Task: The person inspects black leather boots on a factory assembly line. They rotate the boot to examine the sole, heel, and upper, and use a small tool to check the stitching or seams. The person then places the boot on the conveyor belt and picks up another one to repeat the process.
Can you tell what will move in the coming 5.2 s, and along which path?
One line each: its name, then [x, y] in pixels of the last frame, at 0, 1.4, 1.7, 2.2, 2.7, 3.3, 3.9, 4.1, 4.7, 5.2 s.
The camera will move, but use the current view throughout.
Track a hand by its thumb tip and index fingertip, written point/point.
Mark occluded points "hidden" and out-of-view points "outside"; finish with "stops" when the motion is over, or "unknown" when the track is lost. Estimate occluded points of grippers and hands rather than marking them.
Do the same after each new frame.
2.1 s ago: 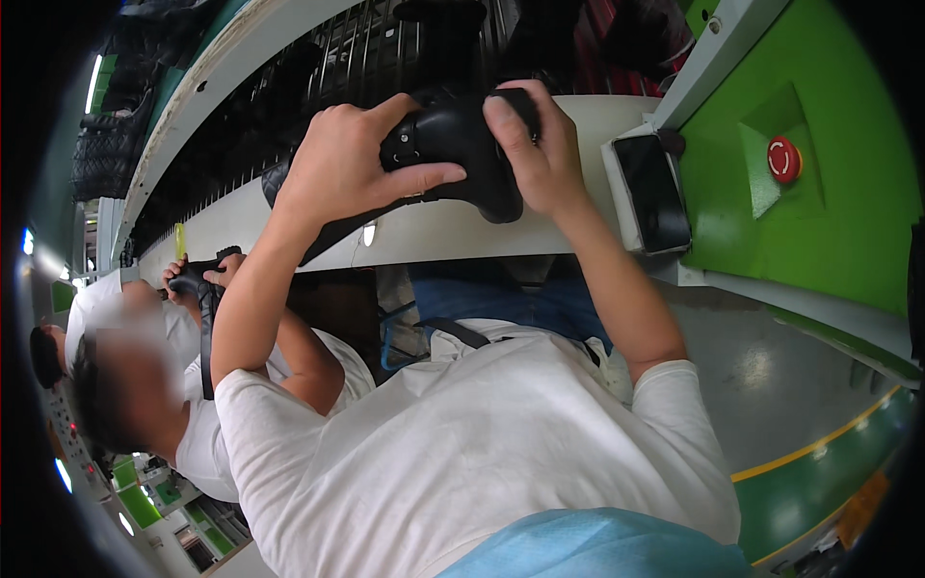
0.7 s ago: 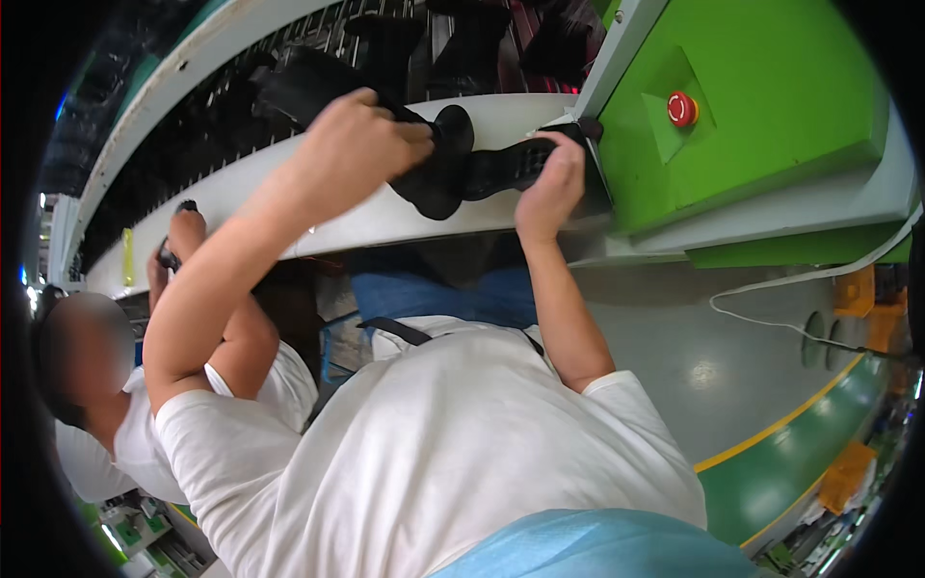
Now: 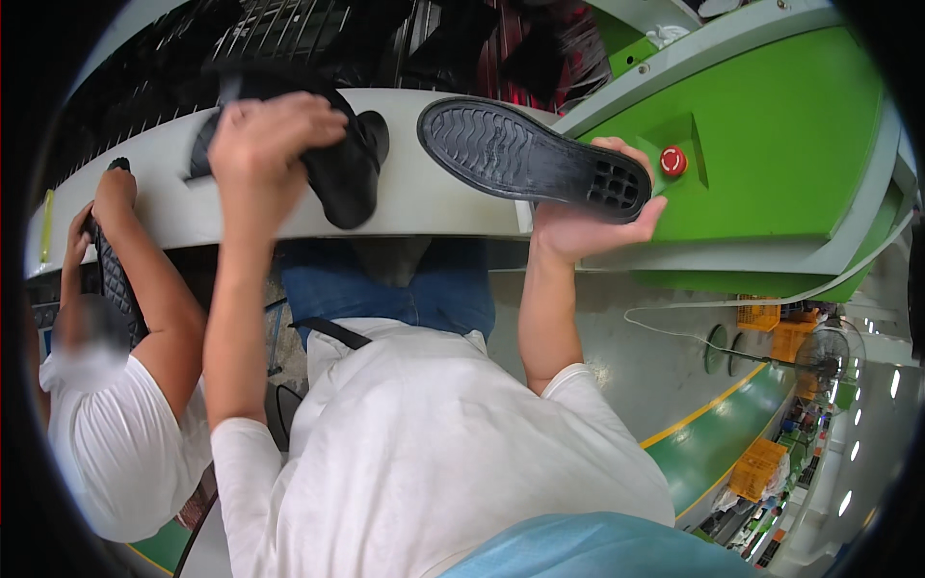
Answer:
black leather buckled boot: [330, 152] [329, 214] [322, 231] [276, 142] [437, 193] [442, 181] [447, 186] [454, 173] [854, 423] hidden
black rubber sole: [535, 159] [473, 193] [468, 170] [461, 138] stops
left hand: [289, 139]/[319, 131] [316, 326]/[301, 323] [289, 338]/[286, 344] [365, 315]/[340, 297] outside unknown
right hand: [667, 206]/[627, 148] [413, 144]/[428, 170] [371, 139]/[380, 164] [413, 194]/[411, 173] [383, 245]/[391, 227] [386, 244]/[393, 223] [384, 250]/[390, 233] [381, 237]/[398, 200] [795, 421]/[822, 416] unknown

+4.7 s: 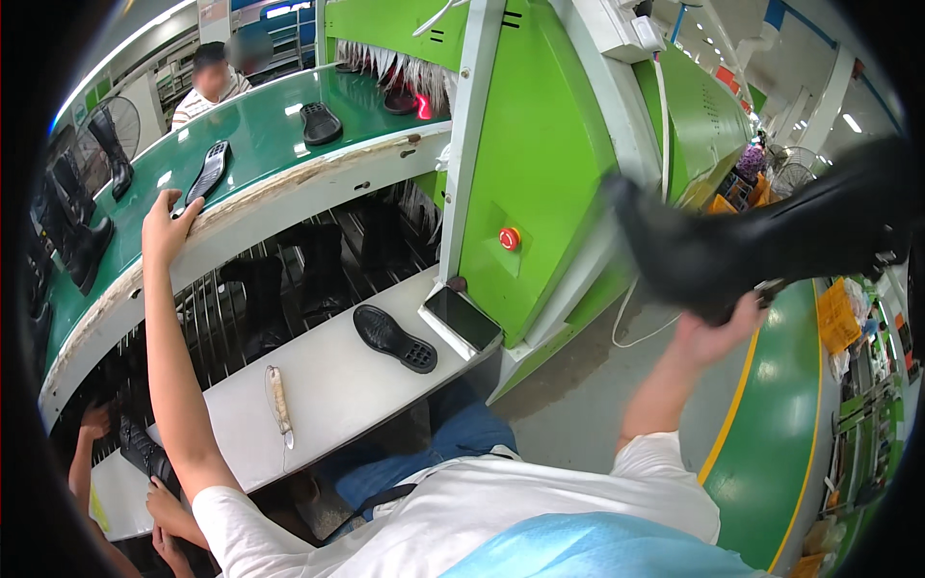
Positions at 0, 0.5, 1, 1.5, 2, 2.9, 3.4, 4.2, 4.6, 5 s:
black leather buckled boot: [752, 243] [804, 16] outside outside hidden hidden hidden hidden hidden hidden
black rubber sole: [393, 338] [393, 338] [393, 338] [393, 338] [393, 338] [345, 369] [365, 371] [356, 369] [358, 400] [358, 400]
black leather buckled boot: hidden hidden hidden hidden hidden hidden hidden [350, 284] [338, 321] [339, 322]
left hand: [196, 200]/[177, 193] [183, 207]/[165, 202] [187, 202]/[170, 200] [269, 277]/[267, 272] [325, 324]/[319, 319] [308, 343]/[310, 337] [326, 356]/[325, 348] [324, 355]/[312, 345] [362, 339]/[297, 303] [370, 342]/[325, 309]
right hand: [741, 290]/[767, 256] outside/[808, 22] [658, 32]/[676, 42] [699, 151]/[700, 128] [419, 371]/[416, 332] [335, 323]/[333, 285] [230, 295]/[245, 259] [289, 263]/[293, 266] [302, 275]/[298, 302] [320, 275]/[313, 301]

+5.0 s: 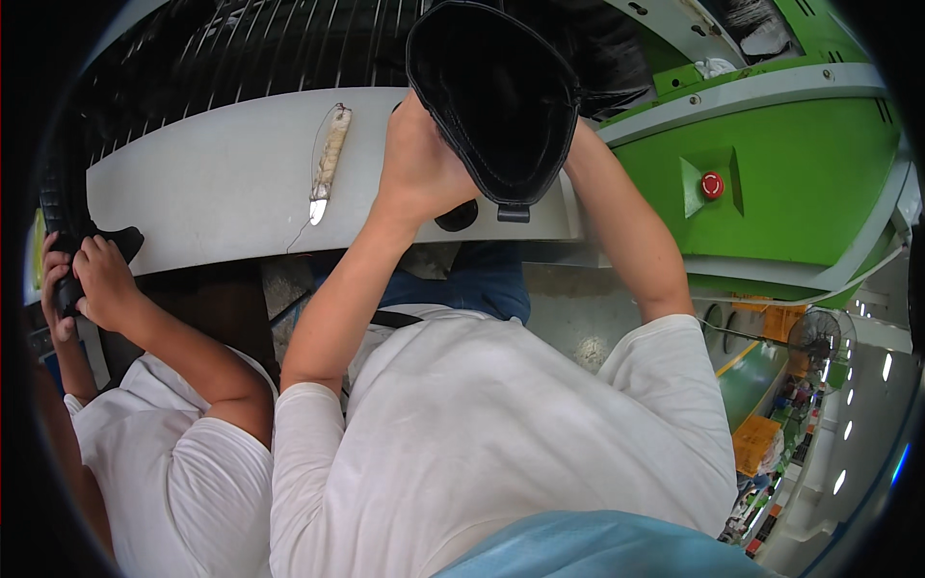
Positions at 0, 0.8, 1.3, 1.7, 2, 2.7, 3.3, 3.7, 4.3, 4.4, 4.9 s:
black rubber sole: [457, 215] [457, 215] [457, 215] [457, 215] [457, 215] [428, 158] [466, 115] [462, 119] [463, 128] [464, 134] [445, 173]
black leather buckled boot: [494, 108] [578, 126] [575, 150] [533, 108] [574, 255] [577, 252] [535, 284] [534, 288] [537, 293] [539, 295] [530, 327]
left hand: [538, 166]/[507, 86] [598, 217]/[590, 45] [588, 112]/[608, 101] [637, 239]/[635, 228] [587, 170]/[588, 128] [438, 81]/[438, 75] [517, 162]/[507, 98] [510, 166]/[506, 107] [510, 171]/[506, 119] [513, 176]/[507, 124] [512, 212]/[505, 152]
right hand: [502, 40]/[456, 60] [637, 112]/[591, 136] [609, 96]/[586, 122] [561, 142]/[540, 134] [573, 156]/[529, 149] [568, 159]/[518, 160] [520, 208]/[482, 197] [516, 210]/[478, 199] [517, 213]/[478, 200] [519, 217]/[479, 204] [510, 249]/[485, 214]

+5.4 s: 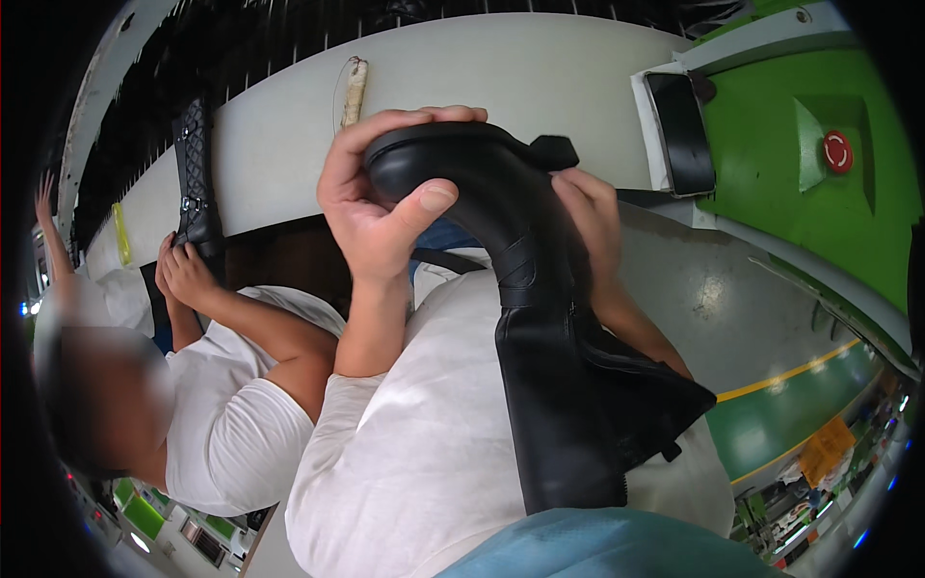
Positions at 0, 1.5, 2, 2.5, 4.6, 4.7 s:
black rubber sole: [484, 136] [489, 211] [479, 209] [494, 208] [629, 99] [629, 97]
black leather buckled boot: [546, 311] [495, 136] [493, 134] [500, 148] [573, 84] [575, 83]
left hand: [465, 187]/[426, 111] [489, 222]/[463, 170] [494, 218]/[473, 169] [495, 222]/[469, 178] [573, 130]/[563, 53] [574, 130]/[565, 53]
right hand: [533, 223]/[545, 177] [528, 207]/[503, 187] [523, 209]/[516, 187] [517, 221]/[499, 137] [675, 71]/[637, 57] [674, 69]/[637, 56]

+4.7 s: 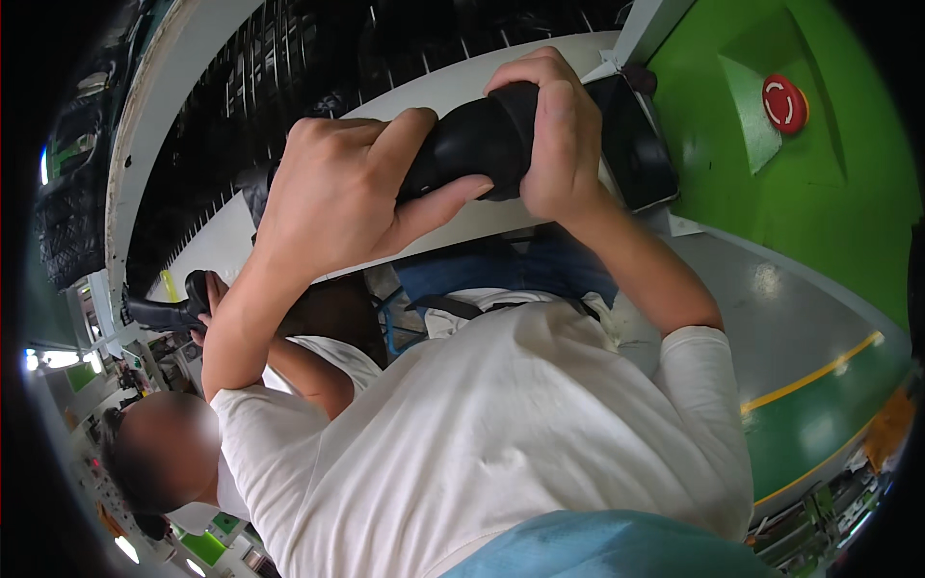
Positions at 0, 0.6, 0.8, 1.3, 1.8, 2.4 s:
black rubber sole: [523, 130] [458, 227] [458, 224] [476, 243] [486, 232] [459, 263]
black leather buckled boot: [437, 152] [416, 178] [414, 176] [451, 201] [459, 188] [450, 194]
left hand: [459, 190]/[424, 125] [373, 197]/[407, 153] [395, 213]/[389, 167] [486, 253]/[435, 178] [479, 242]/[443, 187] [454, 257]/[384, 213]
right hand: [527, 93]/[499, 91] [473, 216]/[459, 115] [495, 211]/[484, 145] [505, 227]/[493, 220] [518, 228]/[494, 145] [495, 255]/[454, 226]

